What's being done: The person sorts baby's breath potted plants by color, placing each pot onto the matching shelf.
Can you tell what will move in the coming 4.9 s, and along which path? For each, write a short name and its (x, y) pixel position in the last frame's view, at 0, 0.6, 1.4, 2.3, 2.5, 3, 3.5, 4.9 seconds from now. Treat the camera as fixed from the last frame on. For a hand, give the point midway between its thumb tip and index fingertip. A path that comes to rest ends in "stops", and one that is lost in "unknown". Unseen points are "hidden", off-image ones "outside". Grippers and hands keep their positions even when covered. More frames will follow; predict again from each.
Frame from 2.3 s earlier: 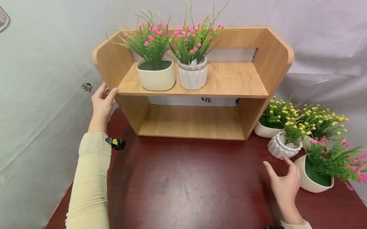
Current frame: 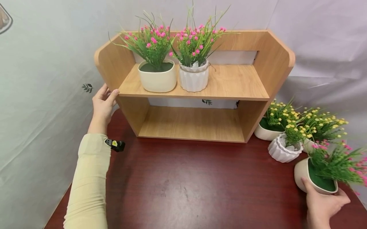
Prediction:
pink flowers in cream oval pot: (322, 173) (319, 173) (315, 171) (299, 163) (294, 160) (286, 149) (274, 140) (255, 91)
right hand: (326, 184) (323, 186) (322, 186) (305, 176) (301, 173) (294, 163) (286, 151) (264, 97)

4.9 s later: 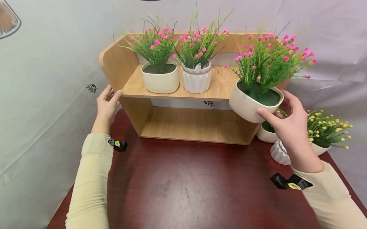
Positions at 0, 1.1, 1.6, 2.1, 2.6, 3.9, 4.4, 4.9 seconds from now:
pink flowers in cream oval pot: (258, 93) (242, 78) (241, 77) (240, 73) (240, 71) stops
right hand: (267, 99) (255, 85) (246, 84) (246, 80) (247, 79) (257, 117) (267, 134) (282, 148)

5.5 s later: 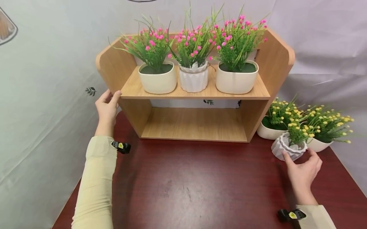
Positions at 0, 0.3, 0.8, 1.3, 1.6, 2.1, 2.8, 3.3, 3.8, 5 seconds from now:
yellow flowers in white ribbed round pot: (291, 142) (291, 142) (291, 142) (289, 143) (285, 145) (279, 151) (271, 156) (263, 155) (255, 154) (225, 147)
right hand: (297, 152) (297, 149) (296, 147) (293, 146) (292, 149) (287, 155) (280, 158) (270, 158) (261, 157) (233, 152)

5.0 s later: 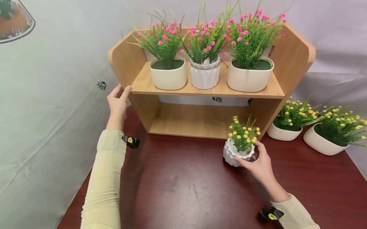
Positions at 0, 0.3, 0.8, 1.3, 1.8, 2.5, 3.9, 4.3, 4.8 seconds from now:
yellow flowers in white ribbed round pot: (240, 147) (235, 146) (223, 142) (211, 138) (205, 133) (202, 130) (194, 123) (189, 121) (183, 120)
right hand: (243, 151) (238, 150) (226, 145) (213, 140) (208, 135) (204, 131) (198, 128) (192, 127) (186, 126)

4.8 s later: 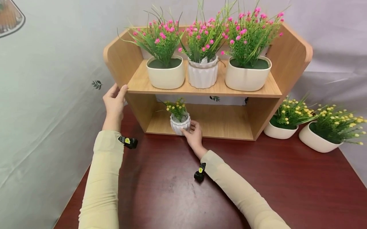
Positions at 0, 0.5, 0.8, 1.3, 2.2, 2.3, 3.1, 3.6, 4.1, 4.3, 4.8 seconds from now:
yellow flowers in white ribbed round pot: (180, 119) (174, 117) stops
right hand: (183, 126) (178, 124) (176, 122) (175, 122) (185, 125) (189, 126) (229, 129) (261, 123) (287, 123) (292, 127) (295, 131)

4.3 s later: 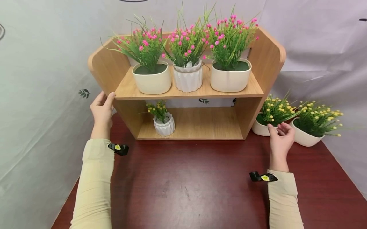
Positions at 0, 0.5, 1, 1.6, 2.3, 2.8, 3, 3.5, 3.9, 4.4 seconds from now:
yellow flowers in cream oval pot: (269, 121) (269, 121) (269, 122) (269, 122) (269, 123) (269, 126) (269, 127) (269, 130) (269, 133) (271, 138)
right hand: (276, 124) (280, 128) (279, 125) (277, 126) (275, 127) (275, 128) (273, 126) (274, 131) (274, 135) (277, 139)

